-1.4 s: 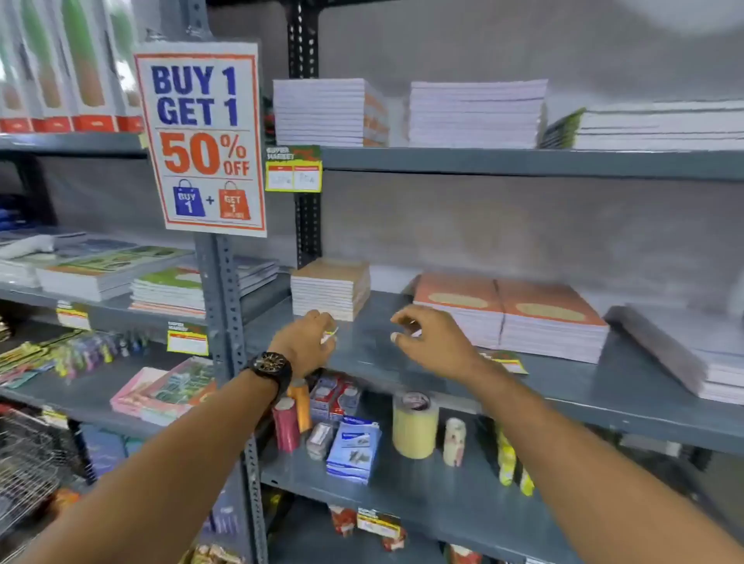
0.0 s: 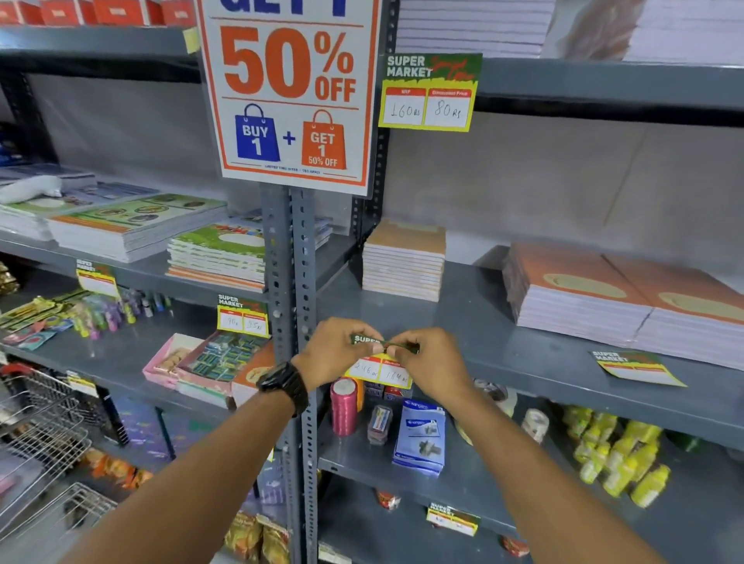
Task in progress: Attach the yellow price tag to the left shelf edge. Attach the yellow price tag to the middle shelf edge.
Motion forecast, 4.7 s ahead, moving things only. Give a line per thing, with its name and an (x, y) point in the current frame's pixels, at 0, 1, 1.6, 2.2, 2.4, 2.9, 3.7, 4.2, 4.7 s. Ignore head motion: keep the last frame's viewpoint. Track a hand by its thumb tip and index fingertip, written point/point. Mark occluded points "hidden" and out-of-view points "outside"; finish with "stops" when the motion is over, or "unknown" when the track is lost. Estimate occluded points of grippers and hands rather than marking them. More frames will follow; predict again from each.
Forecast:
yellow and green price tag: (380, 364) (381, 361) (378, 356) (380, 356) (380, 358) (356, 354) stops
yellow and green price tag: (637, 367) (637, 367) (637, 367) (637, 367) (637, 367) (637, 367) (635, 364) (658, 430) (660, 430)
left hand: (380, 348)/(381, 344) (380, 348)/(380, 348) (372, 344)/(361, 332) (368, 345)/(361, 336) (367, 344)/(362, 331) (500, 364)/(491, 329) (653, 361)/(656, 356) (681, 422)/(679, 416) (684, 424)/(679, 421)
right hand: (391, 349)/(386, 346) (396, 348)/(397, 355) (392, 350)/(399, 336) (395, 347)/(402, 332) (395, 348)/(402, 335) (597, 358)/(588, 348) (676, 364)/(672, 357) (707, 433)/(706, 432) (702, 436)/(700, 431)

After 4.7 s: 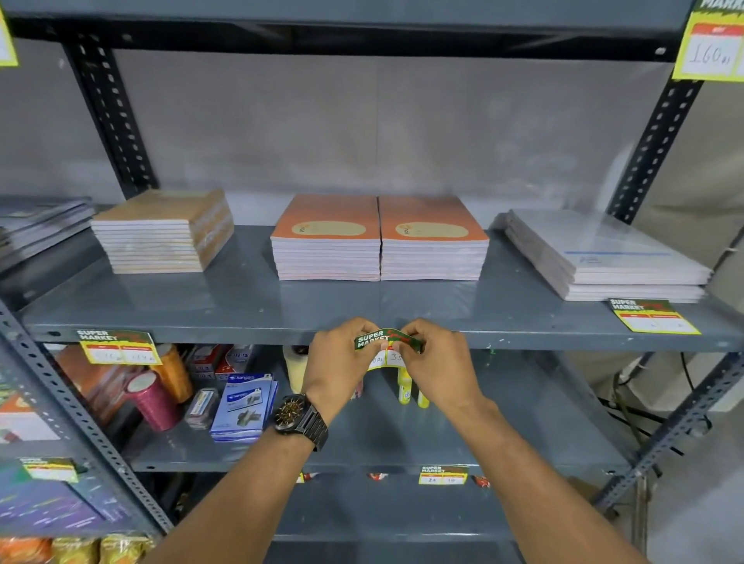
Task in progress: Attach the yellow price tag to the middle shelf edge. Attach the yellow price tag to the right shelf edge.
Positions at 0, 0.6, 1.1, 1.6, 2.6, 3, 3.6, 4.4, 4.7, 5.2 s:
yellow and green price tag: (653, 316) (653, 316) (653, 316) (653, 316) (618, 314) (619, 316) (630, 357) (629, 355) (626, 356) (632, 354)
left hand: (384, 340)/(380, 338) (379, 334)/(357, 318) (359, 341)/(356, 323) (364, 342)/(354, 324) (636, 305)/(606, 320) (645, 307)/(632, 303) (670, 343)/(654, 346) (672, 341)/(635, 342) (672, 342)/(621, 324) (664, 340)/(622, 327)
right hand: (402, 346)/(400, 342) (402, 340)/(415, 335) (380, 348)/(419, 328) (395, 345)/(415, 331) (681, 314)/(690, 309) (675, 316)/(681, 299) (685, 347)/(682, 343) (679, 344)/(696, 342) (684, 344)/(700, 334) (687, 343)/(695, 332)

